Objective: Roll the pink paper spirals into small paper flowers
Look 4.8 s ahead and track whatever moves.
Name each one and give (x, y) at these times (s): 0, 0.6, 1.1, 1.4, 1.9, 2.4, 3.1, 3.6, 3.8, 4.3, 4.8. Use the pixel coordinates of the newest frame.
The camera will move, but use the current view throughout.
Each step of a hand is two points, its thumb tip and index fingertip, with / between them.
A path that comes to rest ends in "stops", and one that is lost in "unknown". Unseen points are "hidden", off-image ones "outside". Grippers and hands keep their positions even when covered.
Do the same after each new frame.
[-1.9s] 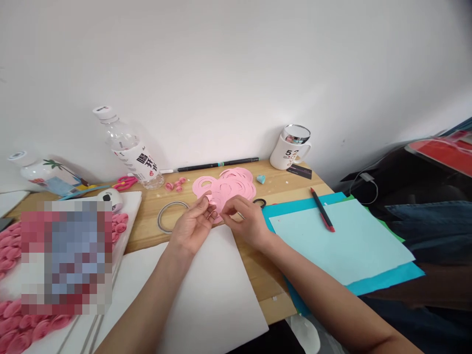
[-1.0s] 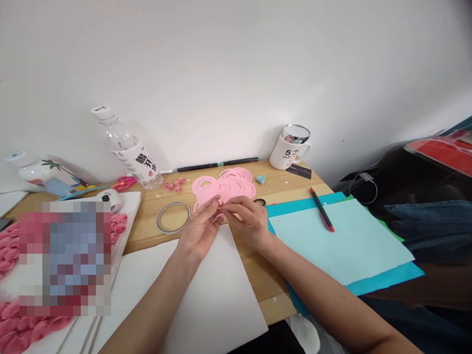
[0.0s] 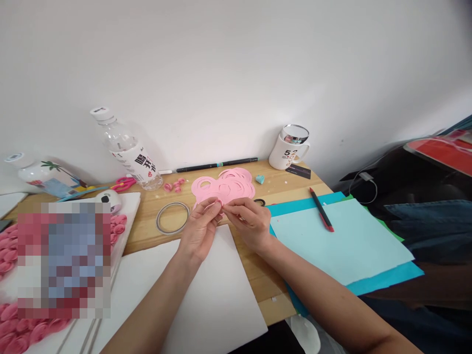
small rolled pink paper flower: (221, 207) (224, 216) (221, 211) (221, 206) (223, 207) (221, 205) (223, 207) (208, 177) (191, 173) (185, 175) (185, 175)
left hand: (221, 204)/(218, 200) (225, 221)/(224, 218) (221, 211)/(221, 209) (221, 209)/(219, 204) (229, 214)/(224, 205) (225, 209)/(218, 198) (227, 213)/(222, 199) (192, 201)/(191, 192) (185, 204)/(182, 191) (184, 204)/(179, 191) (200, 207)/(198, 198)
right hand: (229, 208)/(224, 211) (223, 223)/(226, 218) (221, 216)/(221, 209) (222, 212)/(221, 206) (223, 209)/(224, 206) (224, 206)/(225, 201) (228, 208)/(223, 207) (211, 178)/(205, 177) (194, 176)/(190, 174) (194, 167)/(187, 167) (228, 198)/(228, 193)

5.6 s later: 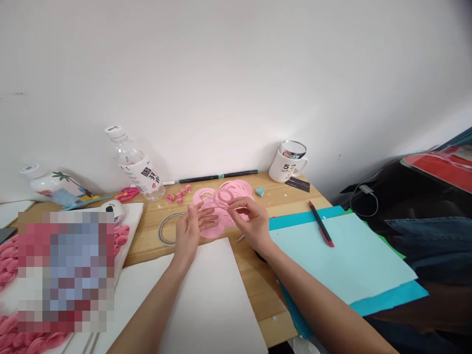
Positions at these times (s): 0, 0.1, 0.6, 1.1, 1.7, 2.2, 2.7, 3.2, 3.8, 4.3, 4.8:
pink paper spiral: (221, 202) (212, 207) (218, 228) (219, 229) (218, 233) stops
left hand: (194, 203)/(208, 203) (194, 201)/(209, 199) (215, 213)/(214, 200) (213, 212)/(214, 213) stops
right hand: (231, 210)/(229, 210) (226, 219)/(222, 221) (229, 208)/(226, 203) (231, 205)/(224, 210) (226, 215)/(222, 211) stops

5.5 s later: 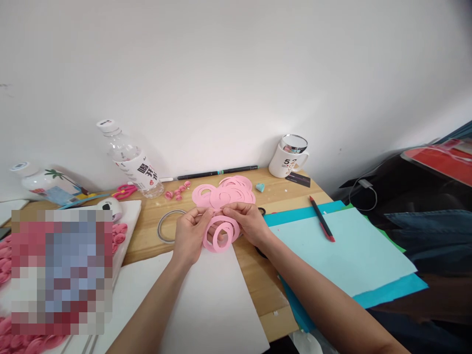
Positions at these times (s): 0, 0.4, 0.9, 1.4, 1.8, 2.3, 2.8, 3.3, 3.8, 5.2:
left hand: (216, 209)/(216, 210) (217, 211)/(216, 213) (217, 209)/(216, 210) (219, 210)/(217, 215) (223, 213)/(220, 217) (217, 211)/(216, 212) (219, 212)/(217, 214) (221, 214)/(219, 219) stops
right hand: (225, 210)/(222, 212) (225, 212)/(224, 208) (227, 210)/(224, 203) (226, 212)/(226, 204) (224, 216)/(228, 209) (226, 216)/(225, 204) (227, 214)/(223, 204) (225, 218)/(225, 207) stops

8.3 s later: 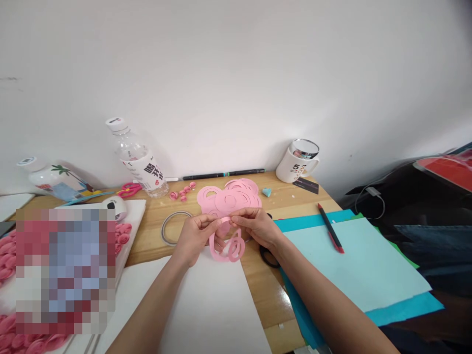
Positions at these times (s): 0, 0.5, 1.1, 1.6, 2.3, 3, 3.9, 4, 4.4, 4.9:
pink paper spiral: (226, 242) (226, 241) (222, 237) stops
right hand: (234, 220)/(232, 218) (234, 220)/(235, 215) (235, 217)/(233, 212) (235, 219)/(237, 214) (236, 217)/(235, 210) stops

